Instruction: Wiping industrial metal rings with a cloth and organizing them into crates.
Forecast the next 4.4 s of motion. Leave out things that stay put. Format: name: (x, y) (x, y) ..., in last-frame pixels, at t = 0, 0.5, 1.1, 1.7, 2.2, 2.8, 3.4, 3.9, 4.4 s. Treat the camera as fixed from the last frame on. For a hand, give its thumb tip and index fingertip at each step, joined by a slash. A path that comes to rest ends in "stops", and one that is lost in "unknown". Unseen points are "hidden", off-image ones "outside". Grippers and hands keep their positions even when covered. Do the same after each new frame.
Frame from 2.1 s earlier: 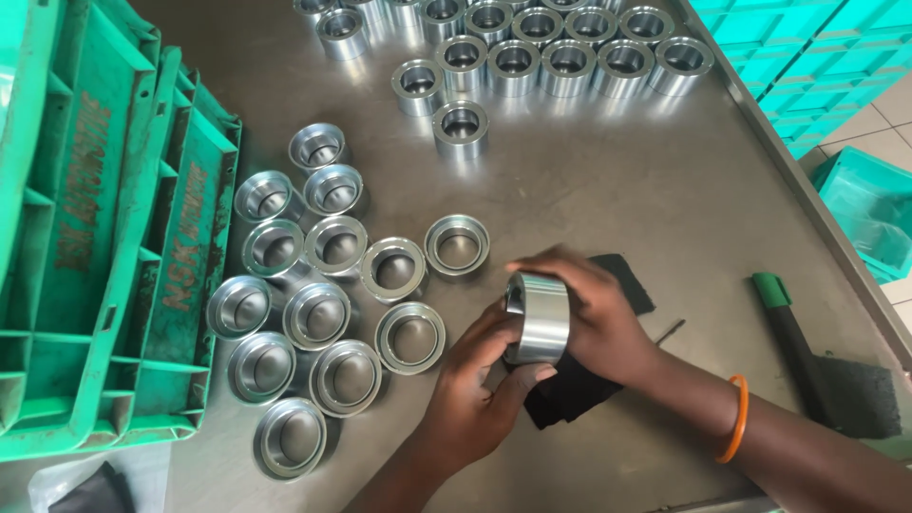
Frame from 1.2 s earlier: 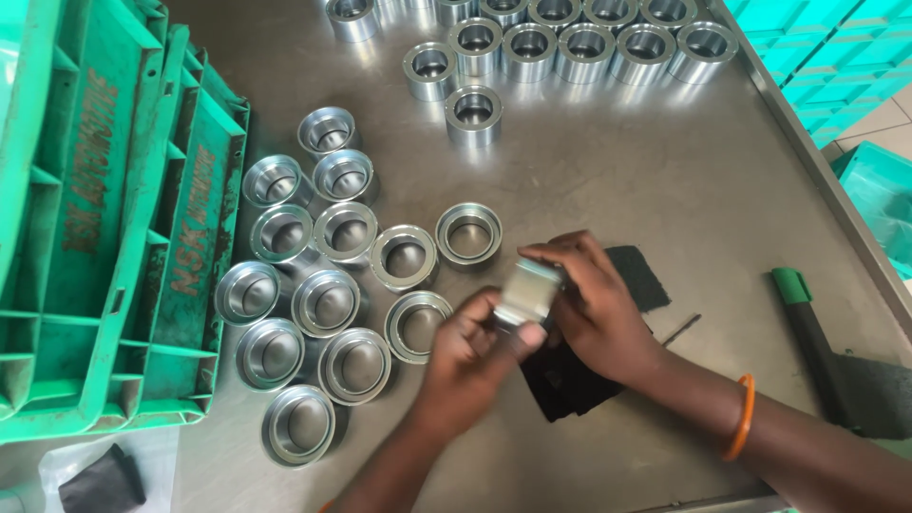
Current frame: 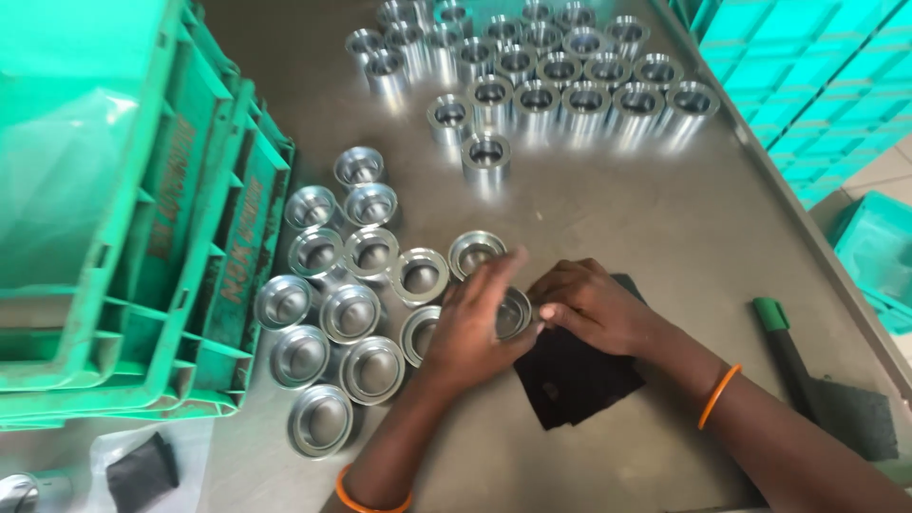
shiny metal ring: (507, 313) (477, 282) (450, 278) stops
shiny metal ring: (484, 158) (484, 158) (548, 285) (561, 303) (544, 303) (571, 358) (563, 378) (567, 355) (578, 351)
black cloth: (576, 370) (576, 370) (576, 370) (576, 370) (576, 370) (561, 341) (566, 366) (559, 355) (563, 357)
left hand: (535, 328)/(519, 249) (507, 299)/(486, 250) (501, 304)/(489, 270) (567, 362)/(559, 324) (567, 354)/(554, 307) (597, 387)/(589, 353) (598, 386)/(604, 353) stops
right hand: (542, 312)/(539, 320) (513, 180)/(504, 148) (558, 275)/(546, 240) (553, 312)/(536, 274) (561, 333)/(527, 300) (613, 250)/(596, 230) (503, 333)/(485, 316) (519, 294)/(503, 299) (536, 272)/(510, 288)

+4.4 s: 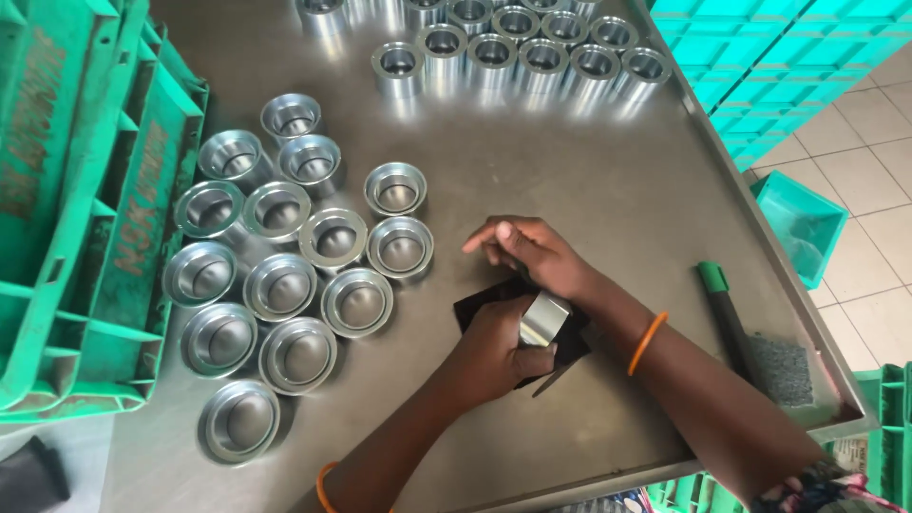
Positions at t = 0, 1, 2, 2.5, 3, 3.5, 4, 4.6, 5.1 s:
black cloth: (520, 325) (521, 319) (522, 322) (532, 332) (542, 341) (551, 350) (560, 359) (529, 333) (535, 348)
left hand: (560, 356)/(555, 325) (547, 365)/(549, 321) (542, 360)/(559, 317) (562, 366)/(563, 319) (548, 360)/(559, 314) (550, 356)/(558, 321) (553, 361)/(556, 324) (542, 362)/(545, 316) (544, 368)/(557, 304)
right hand: (498, 234)/(469, 252) (526, 188)/(492, 211) (495, 243)/(470, 250) (501, 216)/(478, 229) (438, 374)/(423, 318) (439, 367)/(434, 301) (462, 314)/(451, 283) (515, 224)/(476, 241) (487, 248)/(456, 257)

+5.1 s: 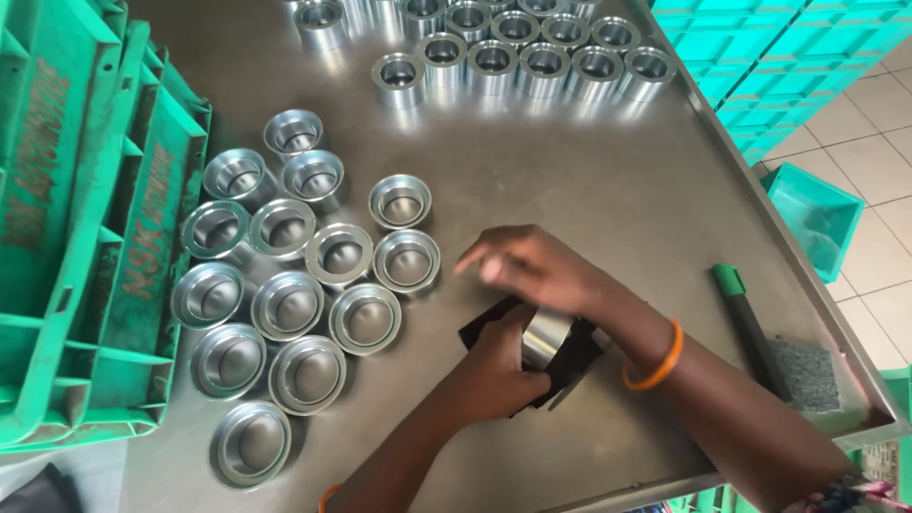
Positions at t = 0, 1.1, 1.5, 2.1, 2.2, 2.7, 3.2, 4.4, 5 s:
shiny metal ring: (406, 261) (406, 261) (406, 261) (406, 261) (406, 261) (406, 261) (406, 261) (404, 280) (416, 217)
shiny metal ring: (546, 338) (513, 282) (509, 291) (513, 288) (516, 285) (506, 287) (466, 270) (354, 318) (359, 325)
shiny metal ring: (399, 202) (399, 202) (399, 202) (399, 202) (399, 202) (399, 202) (399, 202) (399, 202) (424, 230)
shiny metal ring: (365, 318) (365, 318) (365, 318) (365, 318) (365, 318) (365, 318) (365, 318) hidden (363, 342)
left hand: (547, 374)/(558, 311) (511, 324)/(506, 296) (516, 335)/(511, 305) (518, 330)/(525, 303) (522, 331)/(520, 309) (517, 332)/(515, 305) (412, 265)/(453, 264) (388, 335)/(367, 282) (410, 369)/(398, 311)
right hand: (483, 260)/(456, 271) (545, 229)/(523, 226) (530, 259)/(498, 231) (517, 286)/(488, 259) (513, 287)/(492, 259) (512, 285)/(483, 245) (492, 281)/(476, 259) (418, 327)/(419, 304) (413, 264)/(420, 249)

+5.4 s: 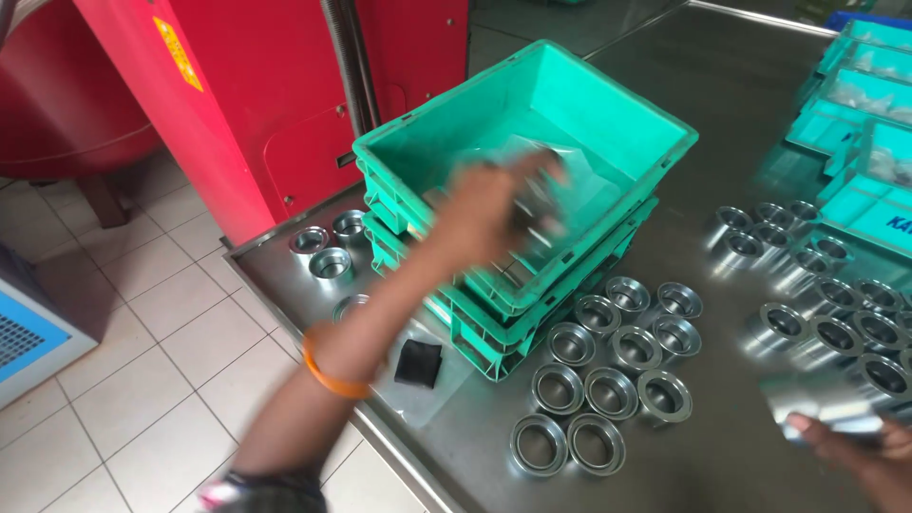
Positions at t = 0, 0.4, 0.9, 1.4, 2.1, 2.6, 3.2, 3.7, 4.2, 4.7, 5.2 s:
shiny metal ring: (844, 409) (545, 194) (530, 231) (530, 231) (530, 231) (530, 231) (530, 231) (530, 231) hidden hidden hidden
shiny metal ring: (798, 403) (561, 210) (547, 243) (547, 243) (547, 243) (547, 243) (547, 243) (547, 243) hidden hidden hidden
shiny metal ring: (664, 396) (664, 396) (664, 396) (663, 397) (602, 375) (689, 418) (570, 127) (478, 194) hidden hidden hidden
shiny metal ring: (610, 392) (610, 392) (610, 392) (610, 392) (598, 389) (660, 420) (561, 156) hidden hidden hidden hidden
shiny metal ring: (539, 445) (539, 445) (539, 445) (526, 428) (592, 424) (561, 229) hidden hidden hidden hidden hidden
shiny metal ring: (596, 443) (596, 443) (596, 443) (596, 443) (591, 437) (583, 249) hidden hidden hidden hidden hidden
shiny metal ring: (674, 338) (674, 338) (674, 338) (674, 338) (674, 338) (674, 338) (674, 338) (674, 338) (674, 338) (675, 338) (631, 326)
clear plastic sheet: (563, 178) (563, 178) (563, 178) (563, 178) (563, 178) (563, 178) (563, 178) (563, 178) (552, 161) (532, 166) (538, 134)
left hand: (554, 229)/(557, 183) (454, 179)/(435, 167) (431, 149)/(432, 144) (543, 473)/(536, 449) (593, 468)/(597, 439) (592, 256)/(557, 199) (529, 230)/(515, 215) (419, 180)/(420, 176) (540, 173)/(543, 169) (571, 133)/(535, 104) (636, 280)/(619, 256)
right hand: (802, 421)/(813, 411) (555, 232)/(516, 177) (560, 254)/(543, 210) (646, 425)/(657, 407) (609, 412)/(605, 397) (664, 425)/(689, 401) (543, 159)/(538, 95) (486, 206)/(477, 203) (645, 362)/(638, 309) (655, 364)/(669, 339) (625, 347)/(630, 325)

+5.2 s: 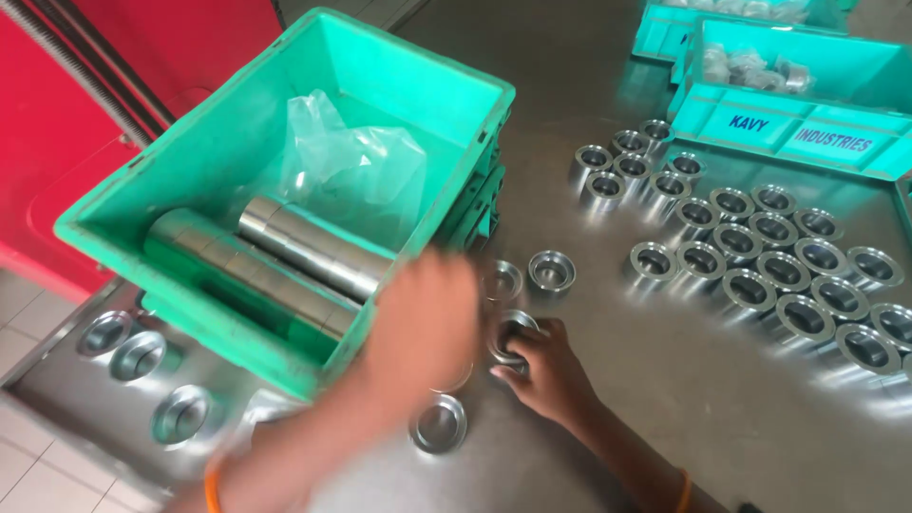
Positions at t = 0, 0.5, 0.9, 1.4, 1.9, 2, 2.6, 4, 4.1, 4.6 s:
shiny metal ring: (513, 333) (539, 364) (597, 373) (208, 173) (223, 190) (219, 186) stops
shiny metal ring: (510, 349) (536, 385) (567, 367) (222, 201) (243, 204) (239, 199) (251, 196) (251, 196) (251, 196) hidden
shiny metal ring: (437, 423) (429, 395) (430, 335) (460, 335) (476, 347) (472, 346) (464, 348) (381, 210) stops
shiny metal ring: (441, 372) (441, 372) (434, 353) (458, 347) (474, 356) (471, 356) (464, 357) (405, 219) stops
shiny metal ring: (550, 272) (550, 272) (550, 272) (550, 272) (550, 272) (550, 272) (550, 272) (504, 261) (501, 262) (583, 203)
shiny metal ring: (500, 281) (500, 281) (500, 281) (500, 281) (500, 281) (500, 281) (500, 281) (499, 275) (495, 276) (551, 223)
clear plastic sheet: (353, 168) (353, 168) (353, 168) (353, 168) (353, 168) (353, 168) (391, 158) (387, 150) (391, 150) (379, 159)
left hand: (480, 315)/(453, 290) (446, 439)/(436, 416) (440, 372)/(438, 364) (472, 372)/(474, 373) (485, 390)/(485, 385) (482, 390)/(483, 387) (484, 379)/(473, 380) (395, 178)/(365, 193) (361, 186)/(353, 134) (339, 130)/(347, 128)
right hand: (507, 368)/(506, 343) (523, 411)/(536, 383) (574, 397)/(578, 385) (221, 225)/(161, 162) (216, 210)/(191, 186) (219, 201)/(185, 175) (455, 203)/(437, 161) (506, 287)/(509, 267) (503, 304)/(503, 282) (566, 245)/(562, 221)

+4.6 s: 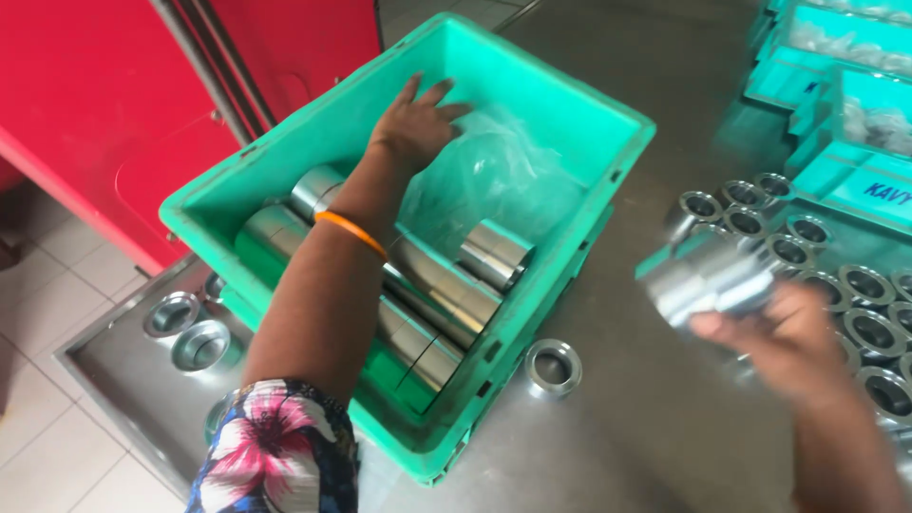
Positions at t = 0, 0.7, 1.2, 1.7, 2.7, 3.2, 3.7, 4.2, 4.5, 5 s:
shiny metal ring: (734, 278) (465, 226) (452, 205) (452, 205) (452, 205) (452, 205) (452, 205) hidden hidden hidden
shiny metal ring: (681, 289) (490, 237) (477, 220) (477, 220) (477, 220) (477, 220) (477, 220) hidden hidden hidden
shiny metal ring: (551, 368) (551, 368) (551, 368) (549, 353) (575, 188) (512, 190) (512, 190) hidden hidden hidden
clear plastic sheet: (484, 178) (490, 135) (490, 135) (490, 135) (490, 135) (490, 135) (490, 135) hidden hidden hidden
shiny metal ring: hidden hidden hidden hidden hidden hidden (820, 274) (797, 284) (783, 288) (727, 327)
shiny metal ring: hidden hidden hidden hidden hidden hidden (872, 267) (851, 273) (847, 281) (786, 318)
shiny metal ring: hidden hidden hidden hidden hidden hidden outside outside (909, 315) (849, 348)
left hand: (448, 140)/(454, 138) (422, 184)/(426, 162) (430, 164)/(426, 152) (431, 187)/(422, 172) (461, 77)/(449, 61) unknown
right hand: (707, 323)/(702, 293) (447, 243)/(422, 208) (666, 383)/(657, 364) (541, 391)/(551, 370) (570, 214)/(539, 185) (657, 221)/(651, 188) outside outside outside (878, 414)/outside

